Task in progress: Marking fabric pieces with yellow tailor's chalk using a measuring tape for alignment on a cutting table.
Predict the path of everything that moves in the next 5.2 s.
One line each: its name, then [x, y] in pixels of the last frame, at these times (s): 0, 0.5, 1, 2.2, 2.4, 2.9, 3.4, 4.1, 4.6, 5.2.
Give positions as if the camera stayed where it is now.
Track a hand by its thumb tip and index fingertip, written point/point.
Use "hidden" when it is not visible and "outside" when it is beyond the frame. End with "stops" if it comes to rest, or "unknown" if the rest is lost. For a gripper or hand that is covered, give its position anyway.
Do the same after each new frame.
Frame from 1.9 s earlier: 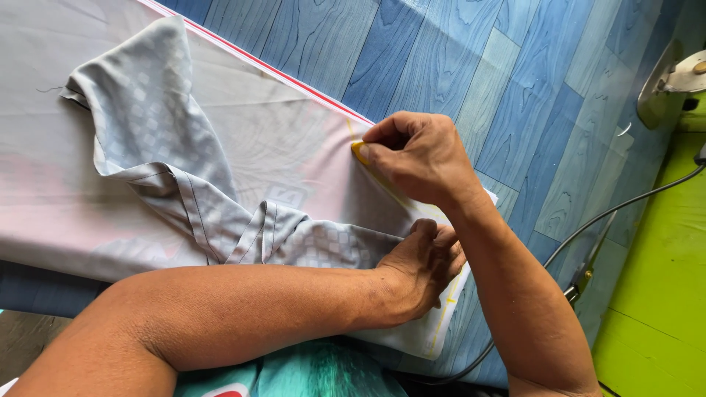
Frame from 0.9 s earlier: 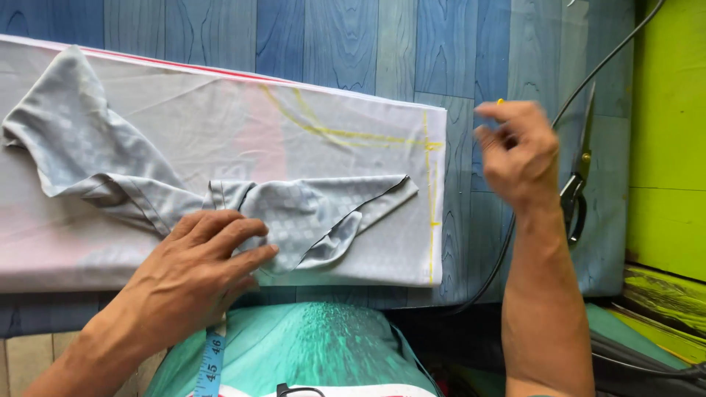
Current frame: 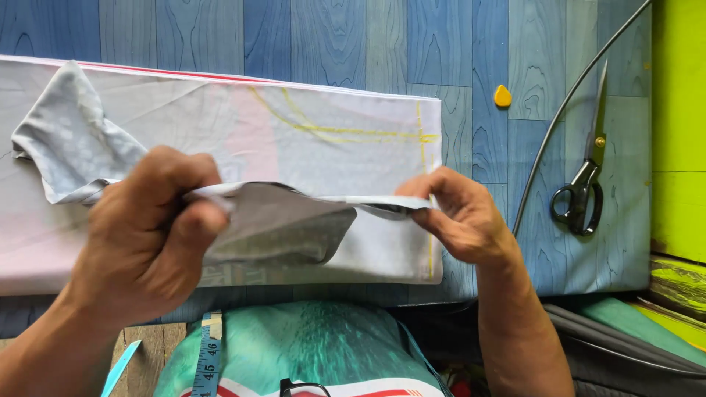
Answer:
grey patterned fabric piece: [226, 204] [255, 205] [250, 203] [253, 205] [253, 206] [255, 209] [256, 201] [249, 204] [249, 204] [241, 200]
left hand: [216, 202]/[215, 200] [255, 179]/[245, 187] [246, 160]/[232, 176] [232, 161]/[217, 182] [233, 164]/[215, 184] [230, 153]/[217, 165] [232, 129]/[222, 137] [237, 134]/[228, 134] [231, 123]/[227, 130] [225, 106]/[219, 112]
right hand: [406, 211]/[407, 206] [428, 177]/[431, 174] [423, 159]/[434, 155] [420, 162]/[416, 144] [410, 155]/[406, 134] [353, 159]/[347, 136] [348, 163]/[333, 133] [307, 136]/[326, 134] [303, 140]/[274, 125] [283, 139]/[275, 131]

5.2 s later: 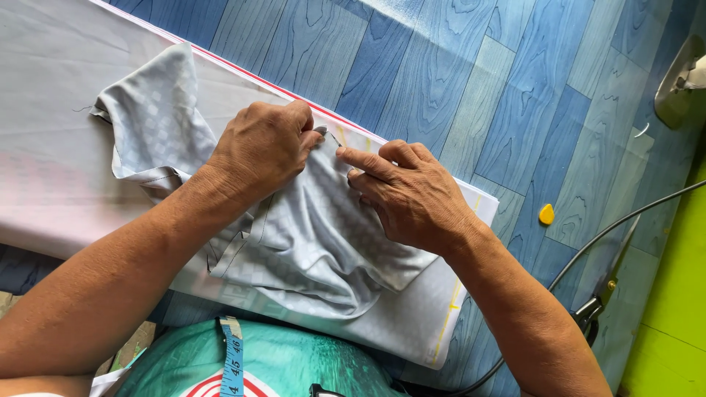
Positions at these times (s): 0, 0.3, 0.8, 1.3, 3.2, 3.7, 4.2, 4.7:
grey patterned fabric piece: [276, 215] [275, 210] [273, 207] [271, 200] hidden hidden outside outside
blue measuring tape: [233, 360] [233, 360] [233, 360] [233, 360] [233, 360] [233, 360] [195, 390] outside
left hand: [309, 132]/[300, 135] [316, 126]/[309, 127] [321, 122]/[314, 123] [324, 124]/[315, 123] [352, 13]/[316, 0] outside outside [131, 374]/[147, 390]
right hand: [358, 191]/[354, 181] [352, 190]/[357, 187] [349, 186]/[357, 187] [347, 186]/[356, 186] [509, 354]/[508, 340] [532, 332]/[530, 324] [548, 362]/[542, 351] outside

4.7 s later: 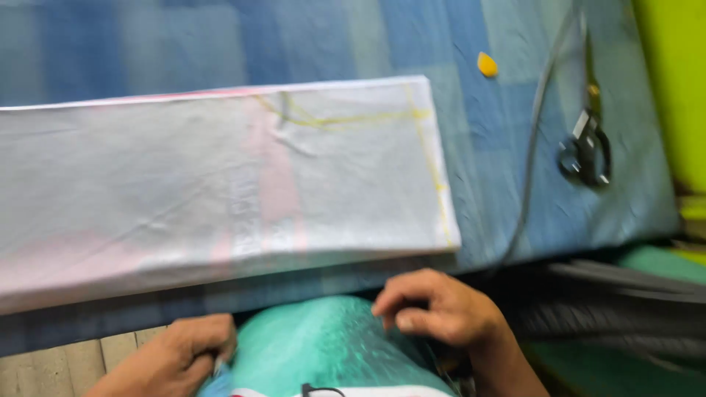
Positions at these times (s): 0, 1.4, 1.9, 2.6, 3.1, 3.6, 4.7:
yellow tailor's chalk: [487, 65] [487, 65] [487, 65] [487, 65] [487, 65] [487, 65] [496, 242]
blue measuring tape: [219, 379] [227, 333] [264, 311] outside [262, 361] [344, 219] [426, 224]
left hand: [191, 356]/[207, 362] [96, 358]/[114, 368] [227, 320]/[252, 303] [238, 356]/[281, 360] [327, 242]/[352, 247] [336, 231]/[351, 184] [409, 220]/[411, 220]
right hand: [402, 321]/[380, 316] [354, 287]/[338, 251] [343, 349]/[345, 292] [368, 381]/[359, 369] [326, 385]/[300, 311] [371, 206]/[353, 209] [499, 239]/[500, 225]

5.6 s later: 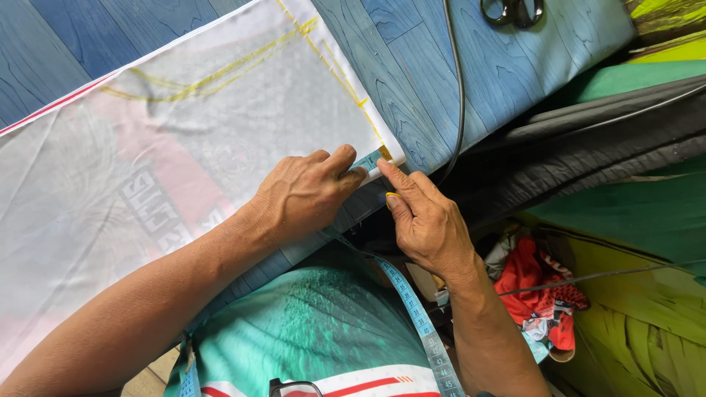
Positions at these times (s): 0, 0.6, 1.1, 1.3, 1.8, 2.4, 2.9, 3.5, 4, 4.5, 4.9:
yellow tailor's chalk: [392, 196] [387, 167] [376, 167] [372, 167] [410, 166] [377, 157] [365, 155] [362, 151] [360, 103] [399, 213] [386, 202]
blue measuring tape: [367, 164] [373, 158] [372, 158] [375, 157] [370, 159] [384, 320] [379, 310] [366, 312] [367, 327] [367, 169] [369, 167]
left hand: [344, 180]/[353, 178] [342, 185]/[360, 178] [340, 187]/[359, 177] [340, 187]/[360, 177] [338, 186]/[353, 182] [339, 210]/[348, 202] [341, 211]/[348, 205] [337, 209]/[349, 198] [336, 212]/[342, 205] [350, 178]/[353, 183] [347, 183]/[355, 183]
right hand: [391, 194]/[382, 164] [391, 167]/[396, 158] [379, 167]/[382, 158] [378, 167]/[376, 160] [410, 168]/[417, 160] [377, 158]/[382, 149] [367, 155]/[366, 148] [363, 147]/[365, 137] [363, 94]/[372, 89] [406, 209]/[403, 193] [394, 197]/[381, 163]

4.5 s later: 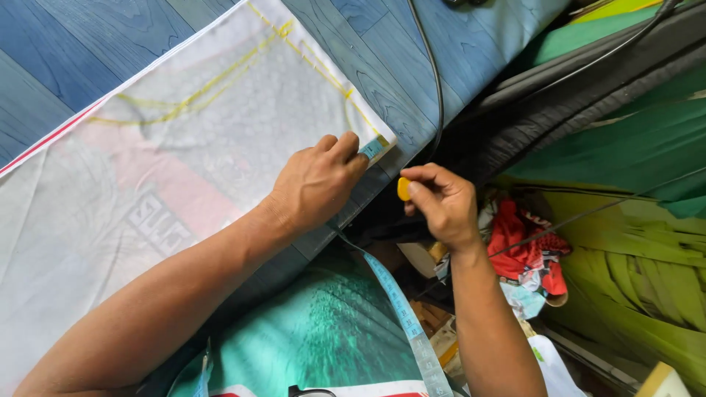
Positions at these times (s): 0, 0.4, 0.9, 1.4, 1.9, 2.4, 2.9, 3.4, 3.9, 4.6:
yellow tailor's chalk: [404, 189] [393, 179] [391, 174] [386, 174] [387, 181] [388, 179] [363, 183] [356, 178] [347, 176] [364, 172]
blue measuring tape: [370, 151] [372, 149] [354, 161] [345, 167] [347, 170] [350, 164] [352, 163] [353, 155] [348, 158] [347, 158]
left hand: [356, 163]/[359, 167] [354, 168]/[360, 167] [330, 190]/[330, 191] [319, 192]/[312, 200] [318, 208]/[318, 206] [314, 202]/[319, 198] [315, 201]/[320, 195] [314, 185]/[316, 188] [316, 195]/[321, 192] [315, 194]/[320, 192]
right hand: [411, 182]/[405, 169] [399, 172]/[383, 143] [399, 173]/[381, 142] [396, 173]/[376, 142] [395, 177]/[375, 142] [397, 177]/[392, 148] [366, 186]/[369, 175] [359, 178]/[360, 170] [354, 174]/[355, 168] [371, 172]/[372, 165]

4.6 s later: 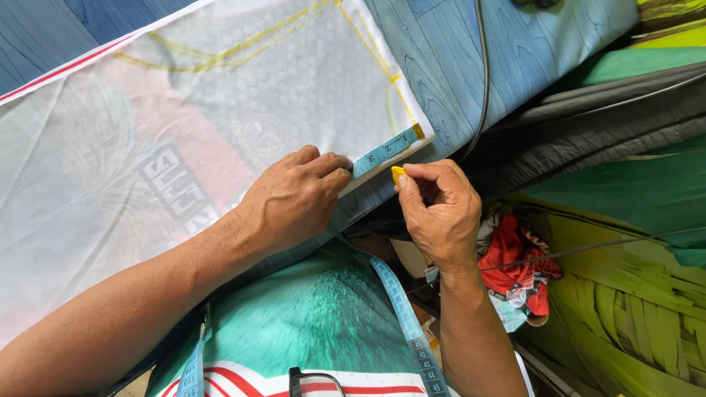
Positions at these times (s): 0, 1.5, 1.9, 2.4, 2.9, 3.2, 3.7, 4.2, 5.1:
yellow tailor's chalk: [397, 174] [369, 166] [381, 152] [372, 158] [381, 116] [375, 156] [374, 117] [366, 108] [401, 104]
blue measuring tape: [379, 156] [302, 116] [302, 112] [293, 112] [287, 100] [283, 103] [283, 104] [285, 107] [276, 101]
left hand: [339, 187]/[344, 186] [330, 189]/[348, 173] [333, 186]/[347, 172] [324, 184]/[353, 161] [327, 191]/[358, 159] [331, 184]/[354, 158] [333, 187]/[351, 160] [334, 192]/[350, 163] [321, 198]/[345, 171]
right hand: [404, 175]/[407, 169] [374, 168]/[372, 165] [389, 155]/[387, 136] [378, 162]/[377, 152] [383, 124]/[388, 121] [380, 160]/[381, 151] [373, 121]/[379, 110] [367, 109]/[372, 101] [405, 91]/[412, 88]

